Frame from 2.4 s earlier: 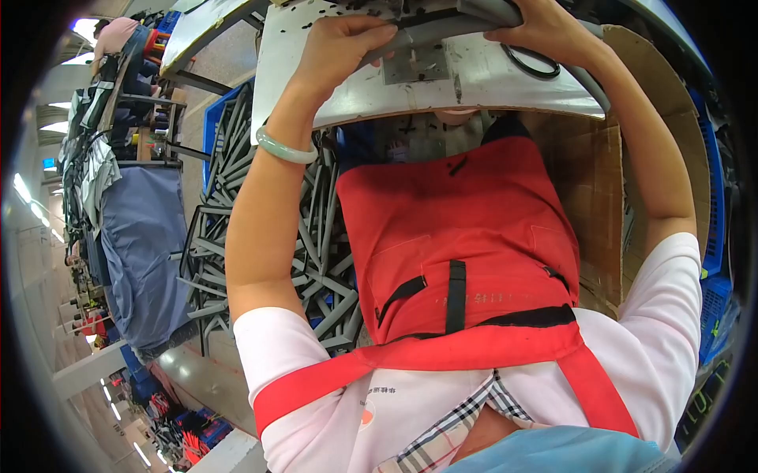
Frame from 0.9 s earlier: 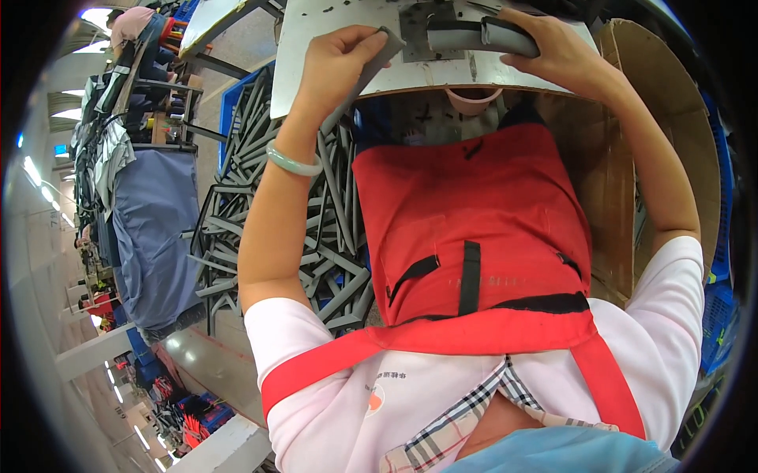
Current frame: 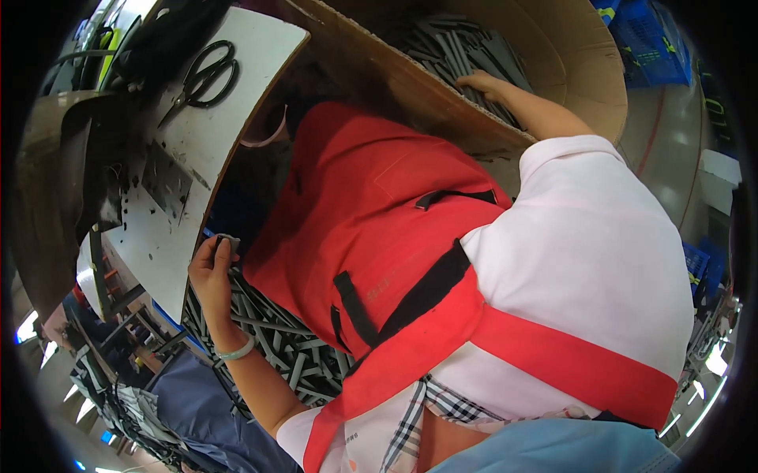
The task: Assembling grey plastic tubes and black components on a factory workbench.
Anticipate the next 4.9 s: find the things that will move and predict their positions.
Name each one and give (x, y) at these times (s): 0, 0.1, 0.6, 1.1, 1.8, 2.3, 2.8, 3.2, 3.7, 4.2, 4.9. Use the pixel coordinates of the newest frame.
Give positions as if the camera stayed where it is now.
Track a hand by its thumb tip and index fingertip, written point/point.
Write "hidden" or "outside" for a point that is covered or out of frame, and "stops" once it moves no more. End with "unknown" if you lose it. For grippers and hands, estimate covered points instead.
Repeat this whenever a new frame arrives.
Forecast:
black-handled scissors: (199, 83) (199, 83) (193, 89) (208, 195) (196, 184) (195, 95) (169, 142) stops
chain of grey and black strips: (227, 246) (226, 241) (212, 200) (187, 223) (183, 216) (183, 215) (316, 222) (295, 273) (166, 243) (151, 207) (124, 228)
left hand: (227, 241)/(227, 236) (225, 236)/(225, 229) (208, 200)/(210, 191) (183, 226)/(184, 213) (179, 220)/(180, 205) (183, 220)/(177, 210) (294, 237)/(298, 230) (262, 260)/(273, 249) (159, 248)/(159, 232) (141, 212)/(146, 202) (119, 232)/(118, 224)
right hand: (453, 81)/(457, 84) (458, 91)/(466, 87) (240, 46)/(224, 40) (245, 204)/(228, 166) (239, 165)/(218, 143) (224, 58)/(196, 50) (281, 8)/(272, 4) (332, 249)/(300, 240) (187, 185)/(160, 179) (173, 160)/(149, 148) (145, 147)/(136, 122)

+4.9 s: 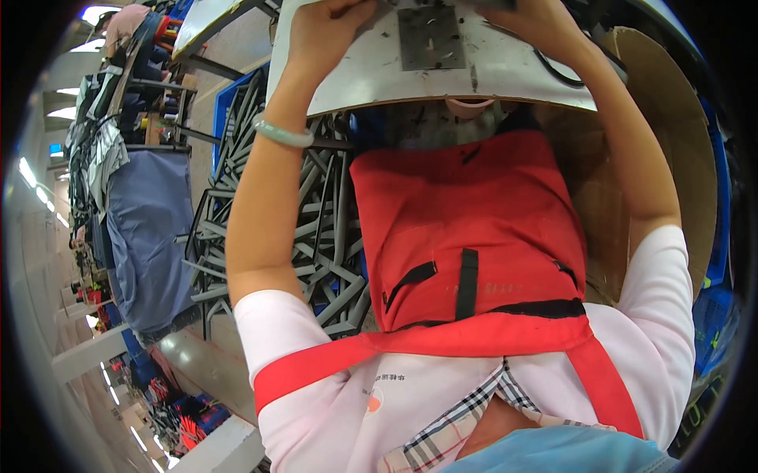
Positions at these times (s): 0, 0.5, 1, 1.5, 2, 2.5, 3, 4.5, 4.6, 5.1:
chain of grey and black strips: (373, 12) (446, 111) (418, 100) (404, 37) (386, 28) (517, 91) (462, 139) (380, 30) (375, 41) (403, 104)
bundle of grey strips: hidden (548, 133) (524, 68) (510, 19) (493, 3) (511, 120) (513, 68) (492, 4) (488, 9) (532, 111)
left hand: (367, 7)/(362, 3) (462, 92)/(467, 102) (433, 97)/(435, 97) (420, 26)/(420, 25) (411, 10)/(417, 11) (534, 70)/(521, 67) (464, 153)/(458, 137) (404, 10)/(409, 15) (398, 8)/(409, 12) (496, 60)/(495, 52)
right hand: (489, 13)/outside (463, 163)/(459, 149) (527, 87)/(505, 40) (509, 41)/(503, 8) (497, 18)/outside (414, 135)/(396, 116) (507, 98)/(515, 54) (491, 27)/(492, 0) (504, 24)/outside (443, 122)/(426, 110)

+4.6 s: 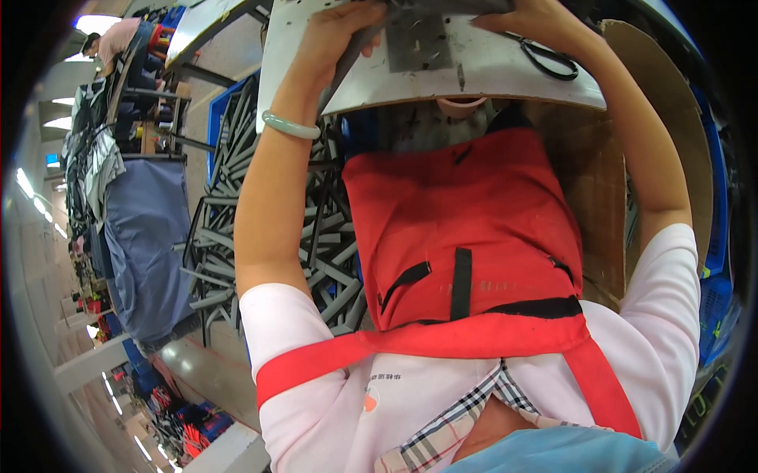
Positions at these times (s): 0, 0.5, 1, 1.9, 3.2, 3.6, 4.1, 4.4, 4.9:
chain of grey and black strips: (358, 45) (388, 106) (417, 176) (413, 174) (384, 18) (437, 63) (403, 113) (391, 72) (383, 39)
bundle of grey strips: (468, 6) (517, 106) (512, 116) (475, 166) (459, 1) (518, 108) (518, 37) (571, 56) (568, 42)
left hand: (378, 11)/(390, 15) (474, 56)/(475, 49) (421, 165)/(417, 172) (429, 168)/(433, 159) (388, 9)/(390, 9) (452, 44)/(439, 41) (414, 112)/(416, 124) (396, 60)/(398, 62) (388, 29)/(387, 27)
right hand: (484, 20)/outside (429, 122)/(412, 111) (513, 140)/(497, 100) (480, 198)/(469, 157) (465, 24)/outside (425, 149)/(416, 139) (511, 60)/(507, 18) (517, 36)/(515, 16) (506, 12)/outside

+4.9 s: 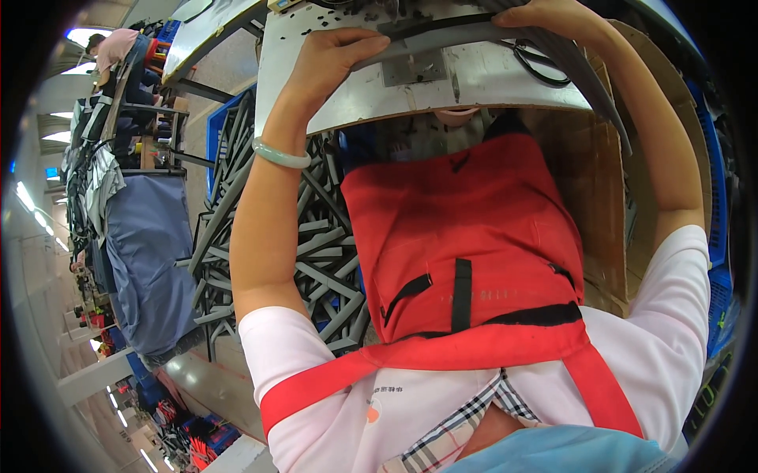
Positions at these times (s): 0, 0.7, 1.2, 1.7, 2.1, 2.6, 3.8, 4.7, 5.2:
chain of grey and black strips: (379, 53) (359, 37) (487, 90) (408, 88) (385, 53) (382, 42) (310, 135) (323, 128) (569, 223)
bundle of grey strips: (563, 50) (562, 44) (498, 148) (573, 86) (561, 61) (562, 50) (661, 221) (620, 233) (666, 248)
left hand: (383, 44)/(382, 41) (364, 23)/(374, 20) (488, 70)/(479, 68) (411, 91)/(410, 92) (384, 49)/(383, 46) (376, 35)/(379, 35) (303, 83)/(317, 86) (324, 81)/(331, 91) (569, 222)/(574, 205)
right hand: (500, 22)/(495, 5) (498, 6)/outside (407, 157)/(397, 149) (542, 78)/(539, 56) (518, 47)/(525, 37) (517, 36)/(522, 30) (694, 172)/(686, 152) (639, 241)/(647, 235) (524, 220)/(513, 197)

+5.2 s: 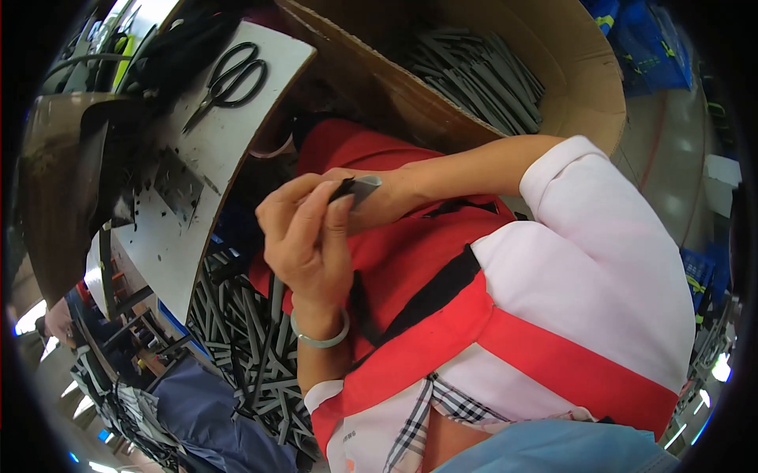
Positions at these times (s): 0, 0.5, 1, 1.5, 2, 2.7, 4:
chain of grey and black strips: (355, 192) (328, 240) (240, 280) (169, 219) (158, 209) (199, 223) (153, 222)
bundle of grey strips: hidden hidden (249, 204) (176, 163) (166, 154) (244, 159) (157, 135)
left hand: (344, 200)/(331, 183) (306, 260)/(315, 260) (224, 265)/(242, 262) (159, 215)/(164, 207) (146, 209)/(152, 201) (174, 200)/(184, 188) (142, 201)/(151, 196)
right hand: (315, 238)/(293, 230) (342, 147)/(390, 164) (254, 213)/(226, 213) (184, 165)/(158, 162) (167, 160)/(154, 149) (256, 236)/(251, 234) (169, 142)/(150, 115)

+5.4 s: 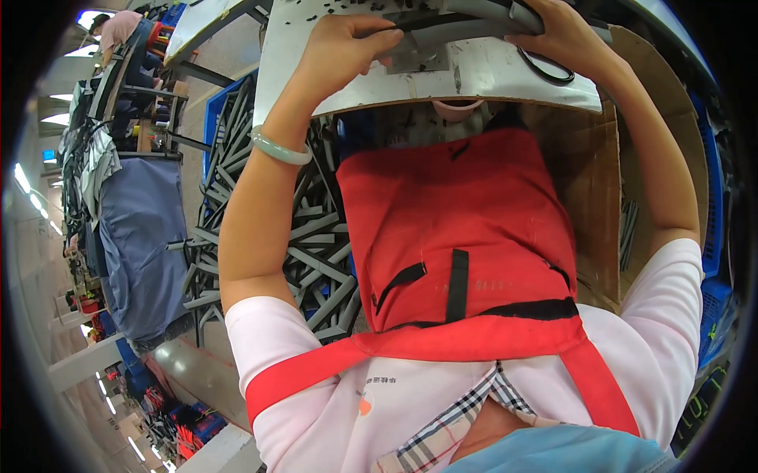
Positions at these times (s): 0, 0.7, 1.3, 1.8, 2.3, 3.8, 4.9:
black-handled scissors: (545, 66) (545, 66) (545, 66) (545, 66) (545, 66) (489, 96) (529, 34)
chain of grey and black strips: (397, 43) (386, 30) (375, 22) (305, 42) (372, 86) (381, 119) (431, 114)
bundle of grey strips: (503, 17) (499, 8) (483, 5) (550, 33) (613, 76) hidden hidden
left hand: (401, 38)/(395, 30) (391, 24)/(388, 21) (387, 7)/(391, 14) (319, 26)/(325, 25) (385, 70)/(387, 69) (396, 100)/(397, 99) (434, 117)/(429, 109)
right hand: (514, 39)/(513, 5) (504, 28)/outside (500, 11)/outside outside unknown

